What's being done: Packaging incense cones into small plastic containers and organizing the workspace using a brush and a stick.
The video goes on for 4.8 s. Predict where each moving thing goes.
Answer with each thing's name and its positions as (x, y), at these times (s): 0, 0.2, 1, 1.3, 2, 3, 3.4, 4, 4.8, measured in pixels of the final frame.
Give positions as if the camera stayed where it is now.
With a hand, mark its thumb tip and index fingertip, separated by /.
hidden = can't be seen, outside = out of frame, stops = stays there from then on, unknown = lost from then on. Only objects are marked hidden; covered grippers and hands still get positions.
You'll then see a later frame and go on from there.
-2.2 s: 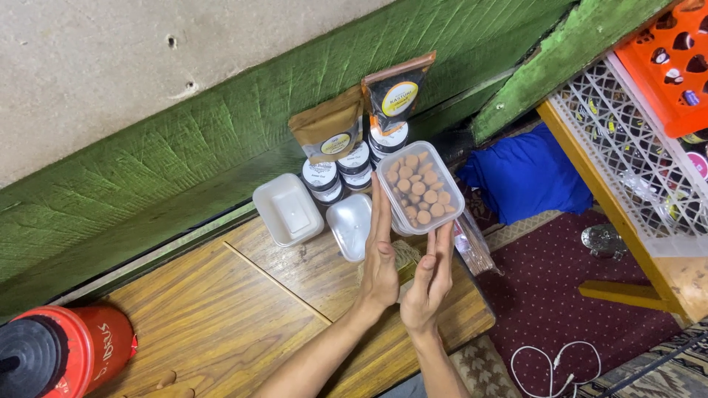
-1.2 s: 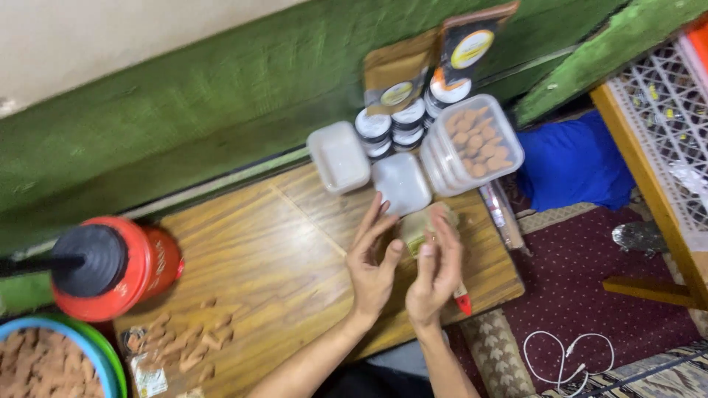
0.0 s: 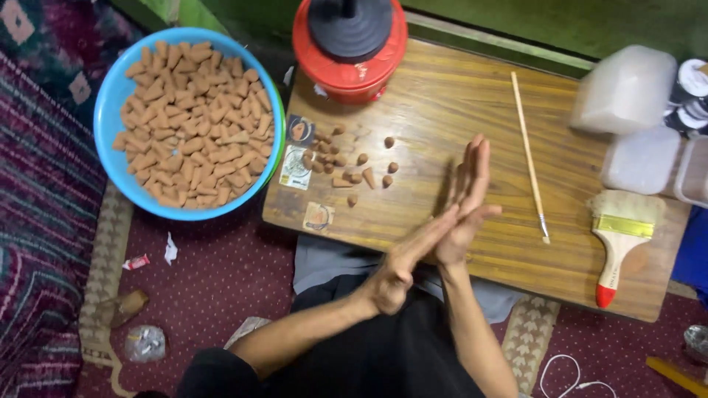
brown incense cone: (389, 142) (389, 142) (389, 142) (389, 142) (389, 142) (364, 154) (357, 156) (346, 149) (338, 140)
left hand: (404, 282)/(448, 213) (349, 203)/(344, 188) (310, 168)/(303, 155) (309, 168)/(301, 155) (307, 168)/(299, 156) (297, 141)/(307, 126) (308, 140)/(318, 140) (301, 137)/(314, 132) (290, 122)/(297, 108)
right hand: (486, 211)/(481, 143) (396, 174)/(399, 161) (334, 161)/(335, 156) (335, 160)/(339, 160) (334, 159)/(337, 158) (342, 135)/(341, 131) (335, 140)/(337, 141) (341, 142)/(332, 140) (356, 131)/(352, 125)

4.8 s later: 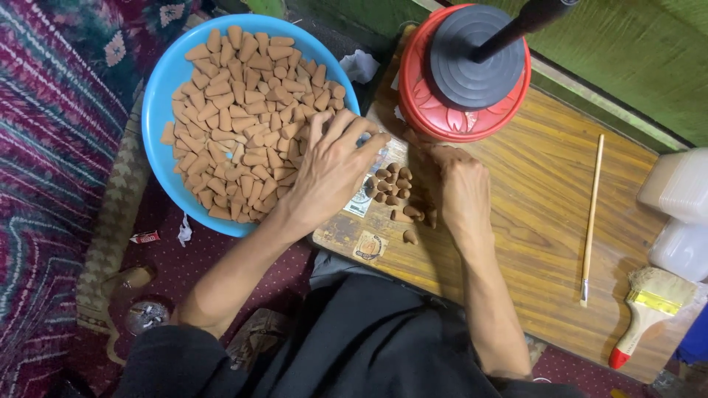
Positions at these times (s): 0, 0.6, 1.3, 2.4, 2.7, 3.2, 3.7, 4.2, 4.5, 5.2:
left hand: (372, 158)/(384, 145) (367, 172)/(377, 168) (372, 178)/(381, 177) (372, 174)/(377, 170) (371, 192)/(370, 189) (372, 200)/(375, 199) (364, 200)/(369, 201) (362, 198)/(367, 197) (361, 185)/(368, 182) (376, 173)/(374, 175)
right hand: (428, 168)/(423, 160) (426, 168)/(424, 162) (407, 173)/(406, 167) (396, 173)/(394, 161) (406, 170)/(404, 164) (388, 203)/(392, 198) (387, 203)/(394, 201) (392, 198)/(399, 193) stops

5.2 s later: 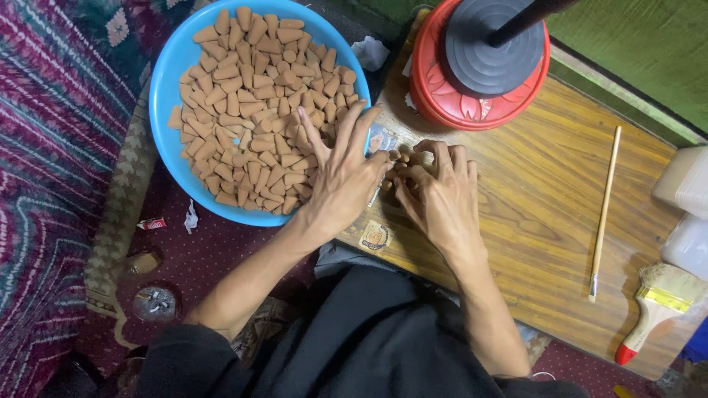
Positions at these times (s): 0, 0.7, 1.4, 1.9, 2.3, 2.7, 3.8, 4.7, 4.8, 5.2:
left hand: (385, 161)/(382, 163) (386, 162)/(381, 164) (372, 175)/(372, 178) (374, 177)/(373, 177) (372, 179)/(372, 178) (378, 188)/(378, 186) (378, 191)/(382, 192) (373, 187)/(374, 187) stops
right hand: (403, 182)/(407, 181) (417, 173)/(414, 167) (412, 175)/(414, 174) (415, 170)/(415, 164) (411, 166)/(406, 161) (413, 169)/(409, 162) (402, 187)/(406, 182) (405, 200)/(403, 195) stops

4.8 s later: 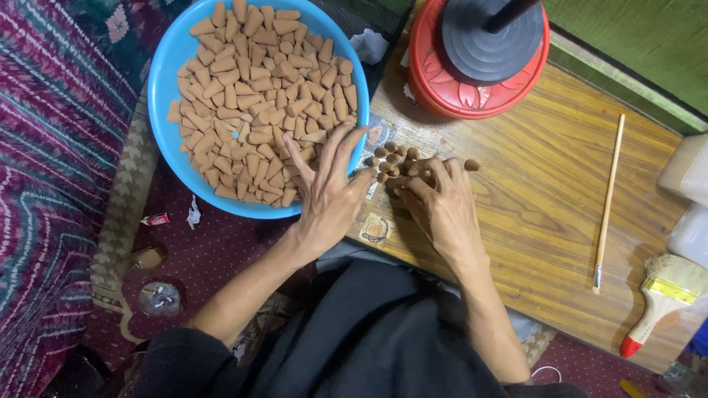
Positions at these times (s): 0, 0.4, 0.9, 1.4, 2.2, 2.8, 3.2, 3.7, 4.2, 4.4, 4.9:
left hand: (370, 179)/(371, 179) (369, 178)/(369, 178) (371, 172)/(370, 171) (381, 153)/(386, 153) (377, 148)/(388, 146) (378, 150)/(383, 147) (377, 154)/(377, 154) (380, 164)/(381, 159) (380, 193)/(379, 179) (377, 195)/(375, 185) (390, 215)/(394, 212)
right hand: (403, 192)/(400, 185) (402, 189)/(399, 183) (427, 171)/(430, 166) (423, 162)/(422, 155) (412, 159)/(413, 157) (419, 171)/(419, 165) (409, 172)/(414, 172) (416, 172)/(419, 172) (413, 184)/(416, 176) (411, 187)/(414, 182) (431, 196)/(431, 185)

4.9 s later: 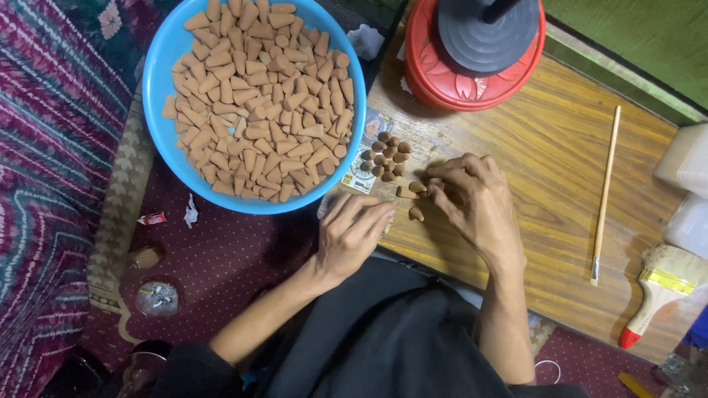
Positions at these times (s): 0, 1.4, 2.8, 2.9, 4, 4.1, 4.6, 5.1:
brown incense cone: (406, 192) (406, 192) (454, 217) hidden hidden hidden hidden hidden
brown incense cone: hidden hidden (458, 179) (458, 179) (432, 195) (424, 197) (431, 214) (431, 214)
left hand: (389, 209)/(393, 206) (374, 207)/(372, 199) (401, 215)/(398, 203) (405, 216)/(402, 203) (434, 211)/(435, 192) (427, 206)/(429, 196) (395, 214)/(397, 211) (397, 220)/(395, 209)
right hand: (430, 189)/(430, 178) (416, 221)/(417, 210) (454, 233)/(459, 230) (443, 231)/(444, 224) (440, 206)/(457, 200) (434, 208)/(450, 200) (460, 204)/(461, 196) (445, 215)/(443, 204)

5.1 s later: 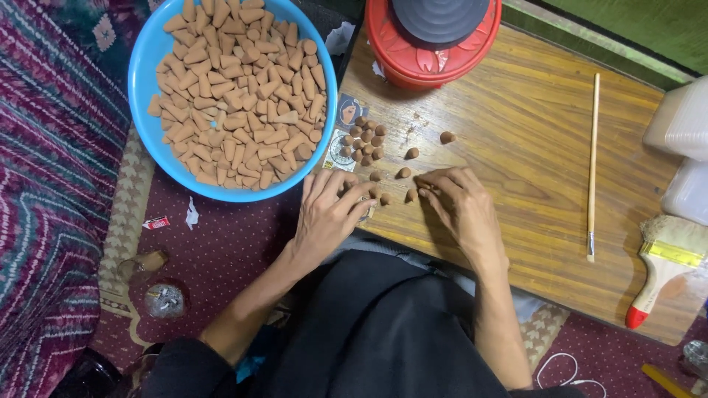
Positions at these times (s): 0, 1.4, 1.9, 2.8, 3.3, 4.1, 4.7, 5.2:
left hand: (373, 198)/(370, 187) (313, 195)/(301, 183) (311, 189)/(307, 179) (356, 189)/(357, 184) (362, 197)/(359, 178) (588, 244)/(606, 189) (658, 179)/(663, 140) outside
right hand: (424, 193)/(421, 182) (348, 193)/(344, 175) (318, 181)/(316, 173) (432, 173)/(434, 166) (440, 174)/(443, 165) (579, 240)/(576, 185) (640, 239)/(601, 220) outside

